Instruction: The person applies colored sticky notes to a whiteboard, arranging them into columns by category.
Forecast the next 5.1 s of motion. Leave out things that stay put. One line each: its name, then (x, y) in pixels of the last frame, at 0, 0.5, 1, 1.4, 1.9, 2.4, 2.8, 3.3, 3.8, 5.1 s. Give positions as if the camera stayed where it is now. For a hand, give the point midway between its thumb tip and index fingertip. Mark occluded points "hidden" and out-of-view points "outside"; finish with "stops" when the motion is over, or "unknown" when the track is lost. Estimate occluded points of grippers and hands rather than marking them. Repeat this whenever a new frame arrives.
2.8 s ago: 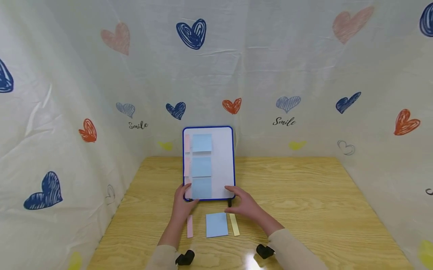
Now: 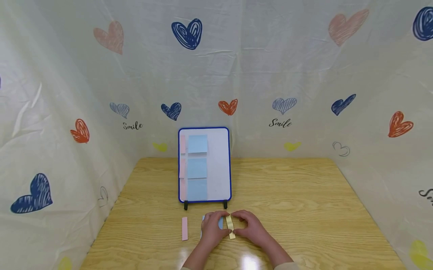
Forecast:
narrow yellow sticky note: (230, 224) (231, 222) (232, 223) (233, 219) (233, 218) (235, 215) (235, 214) (236, 213) (237, 215) (223, 193)
left hand: (229, 226) (229, 226) (231, 228) (230, 228) (230, 228) (230, 227) (230, 227) (230, 227) (230, 227) (220, 186)
right hand: (230, 226) (230, 227) (231, 226) (233, 225) (234, 223) (235, 222) (235, 221) (236, 219) (238, 214) (225, 188)

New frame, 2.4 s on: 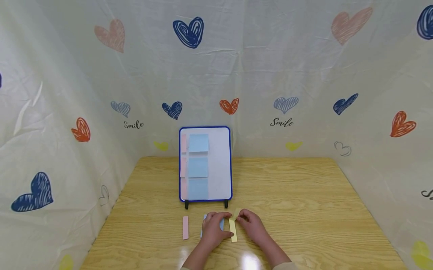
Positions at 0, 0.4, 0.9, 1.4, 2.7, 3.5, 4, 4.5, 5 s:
narrow yellow sticky note: (235, 214) (236, 214) (237, 213) (238, 215) (224, 193) (219, 166) (217, 152) (215, 147) (213, 144)
left hand: (231, 227) (231, 227) (231, 227) (231, 227) (221, 185) (216, 161) (206, 146) (202, 137) (205, 136)
right hand: (236, 221) (236, 220) (237, 219) (239, 214) (226, 188) (218, 160) (217, 146) (215, 142) (214, 139)

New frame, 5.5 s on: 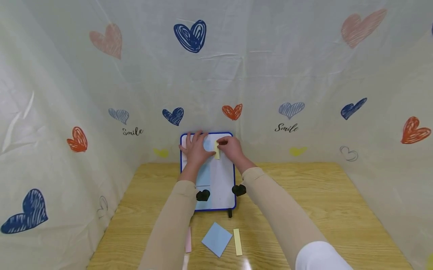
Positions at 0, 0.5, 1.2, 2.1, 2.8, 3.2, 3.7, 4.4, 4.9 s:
left hand: (209, 142) (208, 142) (208, 142) (209, 144) (215, 162) (221, 181) (227, 209) (234, 239) (235, 243)
right hand: (215, 144) (215, 145) (215, 146) (219, 149) (226, 166) (233, 187) (239, 210) (239, 238) (236, 242)

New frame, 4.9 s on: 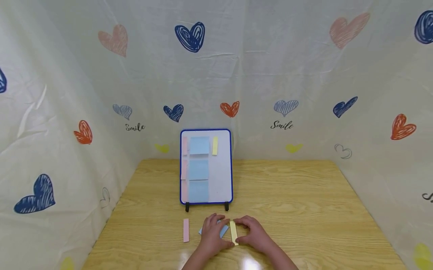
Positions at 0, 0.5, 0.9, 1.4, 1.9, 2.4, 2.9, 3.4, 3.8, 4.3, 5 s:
narrow yellow sticky note: hidden hidden hidden hidden hidden (234, 232) (234, 229) (236, 226) (239, 222) (241, 221) (242, 219)
right hand: (232, 234) (232, 233) (232, 233) (231, 229) (231, 233) (233, 237) (233, 236) (233, 228) (235, 227) (236, 224) (240, 222)

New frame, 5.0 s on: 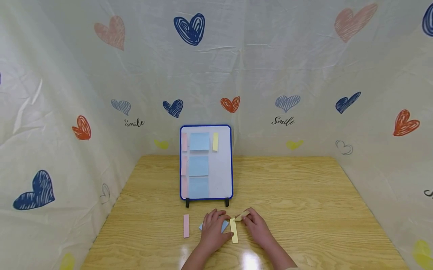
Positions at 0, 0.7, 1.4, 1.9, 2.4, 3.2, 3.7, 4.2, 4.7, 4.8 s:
narrow yellow sticky note: (242, 215) (236, 208) (230, 198) (225, 191) (220, 173) (214, 168) stops
left hand: (230, 228) (228, 211) (227, 199) (223, 187) (215, 173) (198, 136) (196, 131) (198, 133) stops
right hand: (241, 218) (235, 211) (229, 205) (225, 185) (220, 167) (213, 161) stops

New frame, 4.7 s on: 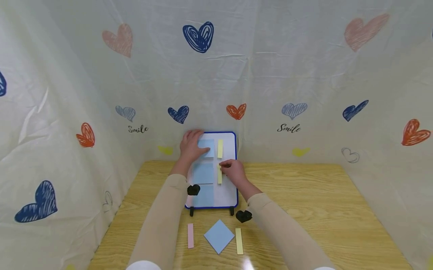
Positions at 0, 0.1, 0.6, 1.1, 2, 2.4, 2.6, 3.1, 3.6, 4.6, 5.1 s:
right hand: (218, 168) (218, 168) (217, 169) (218, 169) (215, 183) (217, 184) (218, 185) (226, 189) (237, 201) (241, 236) (238, 240)

